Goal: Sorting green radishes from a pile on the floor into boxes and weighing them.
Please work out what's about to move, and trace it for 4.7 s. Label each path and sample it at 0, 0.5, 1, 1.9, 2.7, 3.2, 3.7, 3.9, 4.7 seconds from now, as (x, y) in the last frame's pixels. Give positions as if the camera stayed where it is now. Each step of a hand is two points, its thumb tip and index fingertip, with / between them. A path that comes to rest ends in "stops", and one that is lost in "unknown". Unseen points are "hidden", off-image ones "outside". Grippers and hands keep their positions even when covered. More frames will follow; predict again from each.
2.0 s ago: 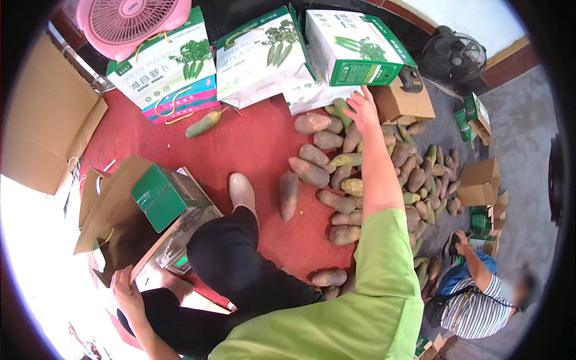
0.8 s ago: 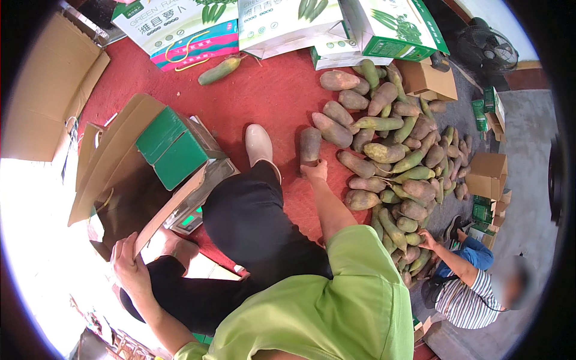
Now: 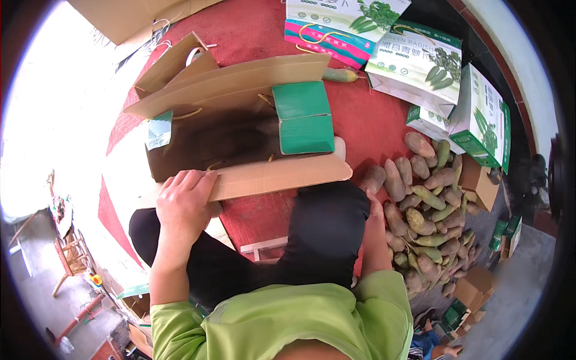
green and white radish gift box: (239, 135) (235, 131) (224, 136) (253, 127) (255, 129) (250, 127) (250, 127) (249, 127) (243, 127)
thick muddy brown radish: (372, 180) (395, 120) (213, 145) hidden hidden hidden hidden hidden hidden
left hand: (206, 198)/(211, 175) (211, 186)/(217, 171) (211, 184)/(214, 181) (199, 167)/(206, 157) (191, 165)/(193, 156) (183, 164)/(182, 155) (180, 165)/(179, 154) unknown
right hand: (367, 190)/(364, 191) (412, 167)/(404, 139) (227, 148)/(244, 139) (374, 239)/(375, 237) (388, 229)/(400, 225) (390, 239)/(404, 226) (389, 239)/(398, 223) (389, 242)/(398, 227) (389, 233)/(400, 226)

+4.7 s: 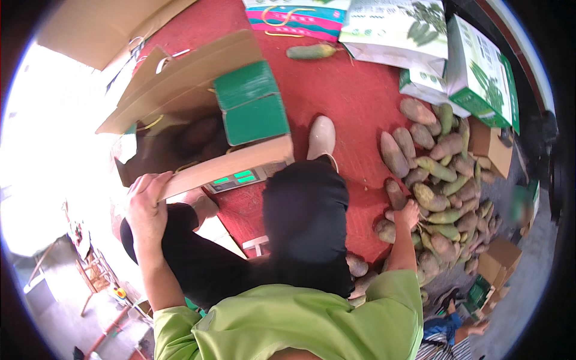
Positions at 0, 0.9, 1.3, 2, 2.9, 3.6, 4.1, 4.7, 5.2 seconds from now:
green and white radish gift box: (198, 126) (185, 132) (187, 124) (210, 125) (211, 113) (207, 111) (203, 121) (180, 134) (175, 135)
slender muddy brown radish: (396, 195) (193, 98) hidden hidden hidden hidden hidden hidden hidden
long curved green radish: (418, 272) (418, 272) (418, 272) (418, 272) (418, 272) (417, 270) (404, 227) (234, 109) (160, 137)
left hand: (162, 191)/(168, 174) (170, 189)/(175, 174) (165, 184)/(172, 171) (163, 171)/(166, 162) (156, 163)/(154, 154) (154, 160)/(150, 153) (161, 175)/(165, 165) (170, 191)/(171, 178) (170, 189)/(170, 177)
right hand: (398, 212)/(410, 203) (230, 123)/(230, 70) (217, 138)/(218, 124) (342, 199)/(341, 194) (393, 245)/(392, 247) (415, 265)/(407, 259) (381, 221)/(381, 220) (349, 179)/(336, 127) (185, 136)/(210, 119)

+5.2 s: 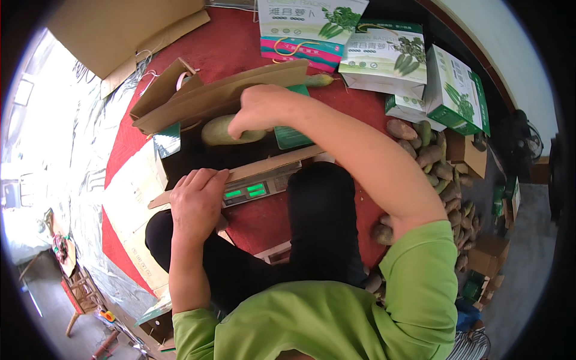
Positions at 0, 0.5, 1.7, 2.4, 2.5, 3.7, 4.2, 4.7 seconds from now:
green and white radish gift box: (234, 135) (234, 127) (260, 133) (247, 130) (248, 130) (238, 131) (236, 137) (252, 129)
long curved green radish: (232, 130) (250, 146) hidden hidden hidden hidden hidden hidden
green radish with long tail: (433, 216) (433, 216) (433, 216) (432, 217) (432, 217) (420, 130) (219, 158) hidden
left hand: (221, 184)/(224, 173) (218, 183)/(221, 172) (202, 170)/(206, 162) (185, 174)/(185, 163) (186, 173)/(185, 162) (226, 186)/(224, 175) (225, 181)/(225, 171) (216, 174)/(221, 163)
right hand: (242, 137)/(259, 127) (246, 134)/(239, 118) (363, 206)/(363, 204) (399, 225)/(403, 221) (400, 224)/(403, 221) (471, 151)/(466, 137) (246, 97)/(238, 94) (357, 184)/(354, 180)

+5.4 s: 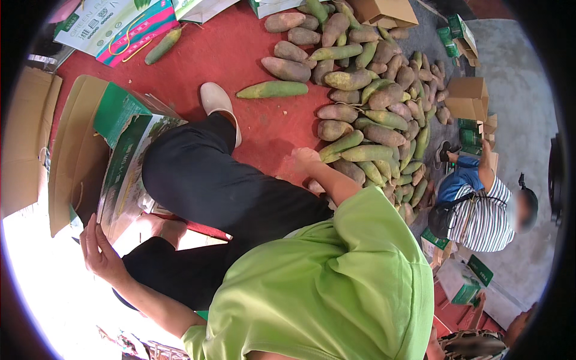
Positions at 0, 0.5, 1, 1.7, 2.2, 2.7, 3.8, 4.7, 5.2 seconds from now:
green and white radish gift box: (108, 162) (99, 163) (87, 182) (83, 194) (84, 197) (83, 196) (97, 193) (95, 173) (89, 165)
pale green radish: (367, 153) (367, 153) (345, 131) (283, 79) (28, 219) (104, 178) stops
plump yellowish green radish: (342, 144) (330, 151) (333, 153) (260, 130) stops
left hand: (96, 226)/(93, 215) (101, 226)/(97, 215) (117, 223)/(106, 217) (111, 218)/(104, 211) (109, 216)/(102, 210) (108, 216)/(101, 210) (93, 221)/(86, 215) (89, 233)/(83, 223) (100, 223)/(88, 220)
right hand: (293, 162)/(295, 159) (340, 152)/(339, 150) (348, 140)/(350, 139) (315, 46)/(315, 49) unknown

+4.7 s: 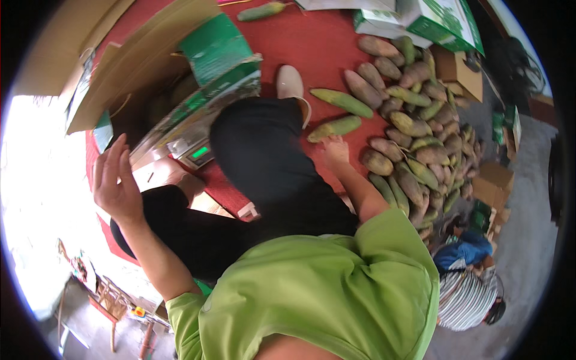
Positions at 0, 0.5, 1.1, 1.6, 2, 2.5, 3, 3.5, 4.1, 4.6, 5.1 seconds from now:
green and white radish gift box: (167, 90) (137, 80) (108, 126) (101, 129) (126, 124) (103, 146) (77, 277) (143, 285) (150, 281) (135, 292) (135, 292)
left hand: (124, 148)/(123, 134) (145, 144)/(133, 133) (140, 147)/(127, 137) (152, 148)/(140, 136) (154, 144)/(155, 144) (122, 164)/(123, 164) (101, 258)/(103, 260) (156, 304)/(158, 304) (137, 280)/(133, 276) (116, 242)/(114, 235) (155, 161)/(155, 148)
right hand: (323, 151)/(323, 145) (330, 133)/(325, 127) (338, 140)/(336, 133) (318, 38)/(318, 30) (203, 7)/outside (149, 16)/(152, 8) (53, 164)/(52, 158) (138, 243)/(137, 240) (81, 221)/(83, 214) (148, 115)/(151, 110) (244, 82)/(240, 44)

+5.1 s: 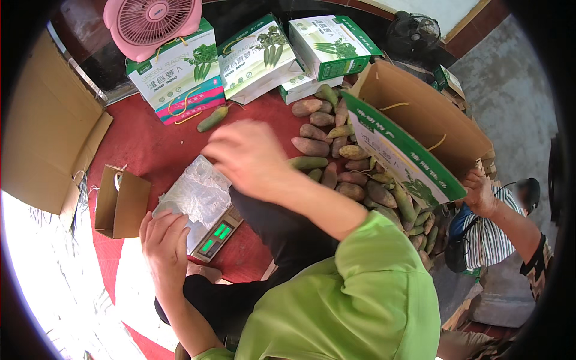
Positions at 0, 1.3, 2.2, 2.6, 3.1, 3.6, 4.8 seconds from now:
green and white gift box with plain flaps: (414, 139) (156, 146) (175, 194) (183, 190) (176, 187) (182, 191) (164, 204)
plump yellowish green radish: (314, 175) (314, 175) (314, 175) (314, 175) (305, 184) (311, 182) (197, 105)
left hand: (183, 230)/(181, 222) (120, 232)/(114, 222) (150, 233)/(143, 224) (177, 232)/(165, 216) (174, 230)/(165, 212) (178, 236)/(177, 233) (178, 238)/(179, 234)
right hand: (222, 168)/(213, 148) (182, 129)/(180, 122) (175, 191)/(173, 181) (289, 145)/(288, 142) (301, 200)/(298, 197) (298, 200)/(294, 197) (223, 115)/(214, 68)

